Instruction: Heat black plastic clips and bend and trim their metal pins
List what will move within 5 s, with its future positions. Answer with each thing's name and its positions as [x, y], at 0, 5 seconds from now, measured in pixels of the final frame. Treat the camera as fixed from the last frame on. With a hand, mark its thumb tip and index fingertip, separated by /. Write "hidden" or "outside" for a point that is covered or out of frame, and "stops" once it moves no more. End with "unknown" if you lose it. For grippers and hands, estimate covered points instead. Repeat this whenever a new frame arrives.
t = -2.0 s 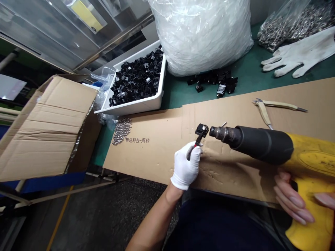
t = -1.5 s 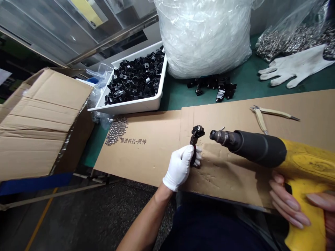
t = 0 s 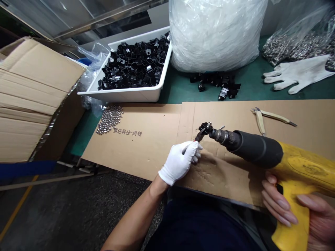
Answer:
yellow heat gun: [291, 162] [283, 166]
red and black pliers: [197, 142] [189, 144]
black plastic clip with metal pin: [206, 128] [193, 134]
left hand: [198, 142]/[202, 152] [197, 145]/[188, 140]
right hand: [300, 195]/[275, 185] [297, 195]/[269, 191]

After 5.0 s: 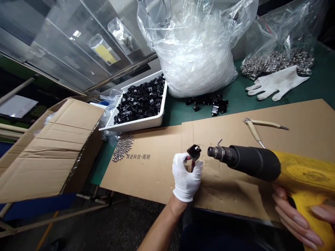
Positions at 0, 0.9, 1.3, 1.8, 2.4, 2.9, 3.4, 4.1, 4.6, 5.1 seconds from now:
red and black pliers: [192, 160] [197, 157] [197, 157] [197, 157] [197, 157] [197, 157] [197, 157] [193, 163] [190, 160] [191, 154]
black plastic clip with metal pin: [194, 151] [203, 149] [203, 149] [204, 150] [205, 150] [205, 150] [204, 149] [199, 156] [194, 156] [199, 154]
left hand: [198, 160]/[190, 157] [203, 154]/[195, 155] [204, 154]/[195, 156] [202, 154]/[194, 156] [203, 154]/[194, 155] [203, 154]/[194, 156] [202, 154]/[194, 156] [201, 160]/[200, 165] [198, 152]/[195, 160] [197, 148]/[194, 155]
right hand: [311, 203]/[283, 202] [313, 206]/[289, 198] [314, 207]/[288, 198] [312, 205]/[289, 198] [313, 206]/[288, 196] [313, 204]/[287, 196] [311, 202]/[288, 196] [309, 204]/[285, 198] [310, 209]/[283, 198] [316, 210]/[288, 203]

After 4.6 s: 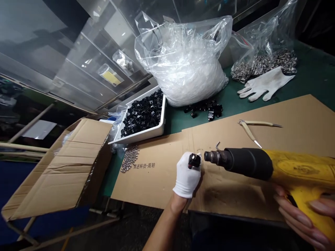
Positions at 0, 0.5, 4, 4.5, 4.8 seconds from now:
yellow heat gun: [283, 172] [293, 170] outside outside outside
red and black pliers: [191, 165] [191, 159] [188, 159] [198, 175] [206, 185]
black plastic clip with metal pin: [195, 160] [199, 158] [187, 147] [199, 162] [208, 171]
left hand: [198, 157]/[196, 165] [196, 153]/[194, 160] [197, 155]/[194, 160] [211, 177]/[209, 186] [219, 194]/[221, 204]
right hand: [308, 204]/[284, 196] [314, 205]/[287, 200] outside outside unknown

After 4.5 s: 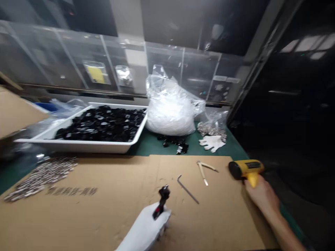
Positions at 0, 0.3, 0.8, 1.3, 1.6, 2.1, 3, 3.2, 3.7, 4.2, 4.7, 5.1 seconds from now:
red and black pliers: [160, 207] [166, 219] [183, 237] [183, 211] [171, 207] [159, 213] [167, 218] [167, 220] [174, 221] [177, 220] [176, 216] [176, 216]
black plastic clip with metal pin: [164, 192] [171, 202] [183, 219] [184, 194] [172, 187] [169, 195] [180, 204] [180, 206] [183, 205] [182, 205] [181, 202] [180, 202]
metal hex key: [187, 190] [187, 190] [187, 190] [187, 190] [187, 190] [185, 188] [196, 202] [197, 206] [198, 210] [197, 210] [195, 209] [194, 210]
left hand: [173, 209]/[167, 222] [177, 228]/[176, 242] outside [194, 225]/[188, 217] [178, 209]/[177, 213] [165, 213]/[166, 217] [172, 222]/[171, 219] [172, 223]/[171, 222] [178, 223]/[175, 247] [178, 224]/[178, 250] [177, 220]/[178, 247] [178, 220]/[176, 246]

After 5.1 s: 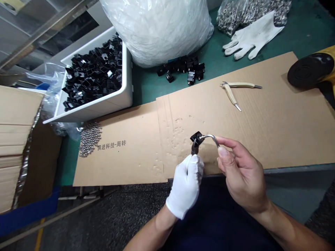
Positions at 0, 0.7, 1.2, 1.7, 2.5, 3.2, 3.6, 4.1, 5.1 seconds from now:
red and black pliers: [195, 151] [195, 151] [197, 152] [195, 156] [193, 155] [194, 158] [198, 163] [196, 162] [200, 155]
black plastic clip with metal pin: [197, 138] [197, 137] [197, 137] [199, 139] [207, 146] [208, 151] [211, 154] [208, 149] [212, 146]
metal hex key: [217, 142] [215, 143] [215, 143] [219, 144] [226, 144] [229, 146] [231, 146] [230, 146] [226, 143]
left hand: [197, 156]/[200, 172] [195, 156]/[203, 170] [198, 155]/[206, 171] [199, 158]/[201, 172] [199, 159]/[190, 168] [199, 162]/[187, 168] [202, 167]/[195, 182] [202, 165]/[193, 177] [204, 161]/[191, 160]
right hand: [221, 151]/[214, 140] [219, 153]/[214, 143] [217, 155]/[213, 146] [223, 156]/[217, 144] [232, 148]/[222, 139] [235, 149]/[220, 143] [238, 149]/[220, 147] [235, 154]/[226, 143] [233, 149]/[220, 142]

